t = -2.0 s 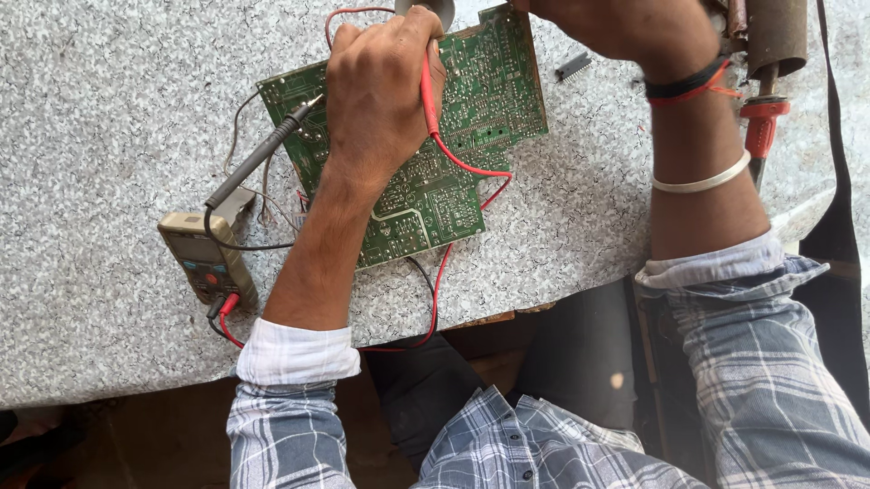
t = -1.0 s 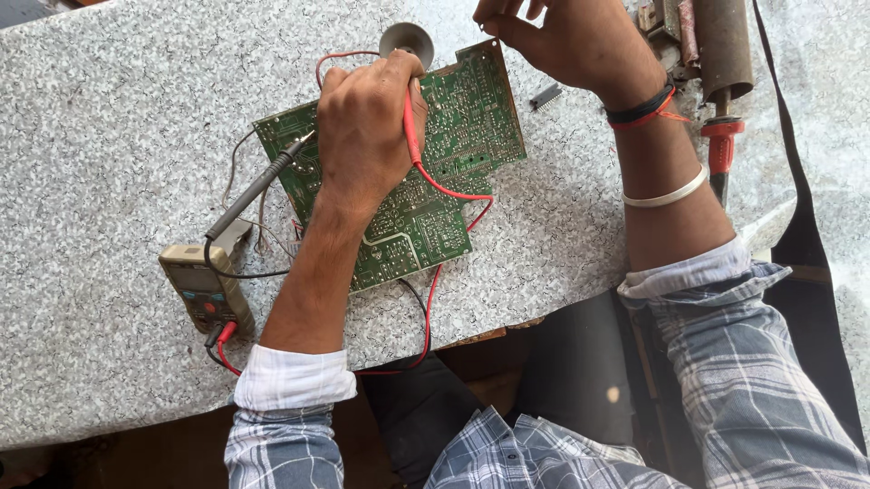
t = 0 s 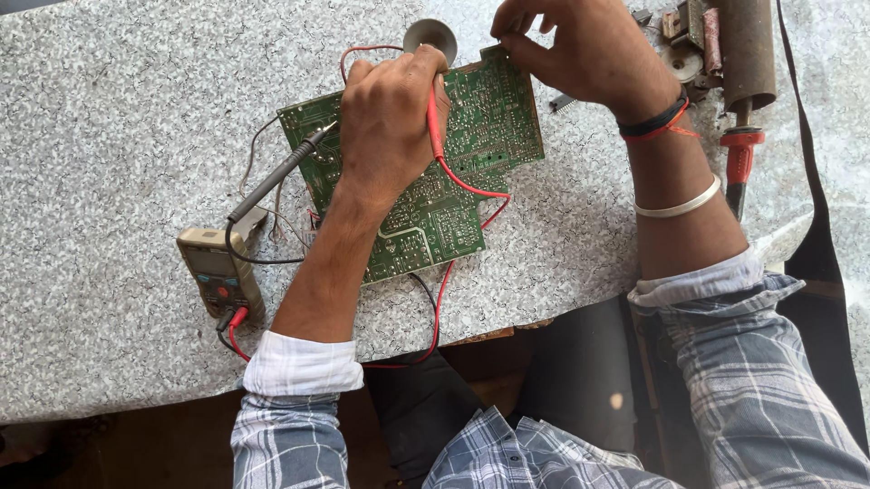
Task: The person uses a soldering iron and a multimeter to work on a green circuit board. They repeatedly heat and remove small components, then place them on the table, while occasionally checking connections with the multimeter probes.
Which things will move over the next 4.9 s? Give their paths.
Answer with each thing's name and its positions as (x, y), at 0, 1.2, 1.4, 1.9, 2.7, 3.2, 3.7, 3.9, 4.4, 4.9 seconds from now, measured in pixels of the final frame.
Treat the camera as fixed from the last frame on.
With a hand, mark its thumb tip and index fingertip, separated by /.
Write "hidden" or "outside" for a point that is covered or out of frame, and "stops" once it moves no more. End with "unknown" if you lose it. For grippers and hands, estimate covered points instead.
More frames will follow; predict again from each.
right hand: (514, 42)/(509, 34) (514, 43)/(506, 34) (511, 43)/(501, 35) (499, 46)/(496, 40) (500, 48)/(495, 40) (497, 51)/(495, 43) (489, 55)/(488, 47) (488, 54)/(485, 45) (489, 51)/(488, 43) (498, 48)/(492, 41)

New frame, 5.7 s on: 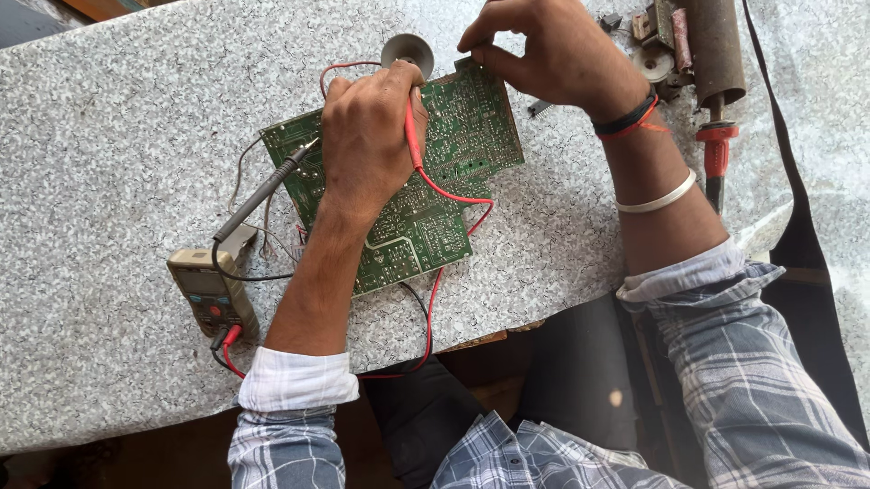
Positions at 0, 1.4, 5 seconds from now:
red multimeter probe: (412, 134) (373, 141) (479, 350)
left hand: (420, 88)/(416, 89) (390, 99)/(392, 86) (472, 89)/(452, 91)
right hand: (479, 58)/(470, 49) (446, 69)/(449, 59) (525, 69)/(518, 60)

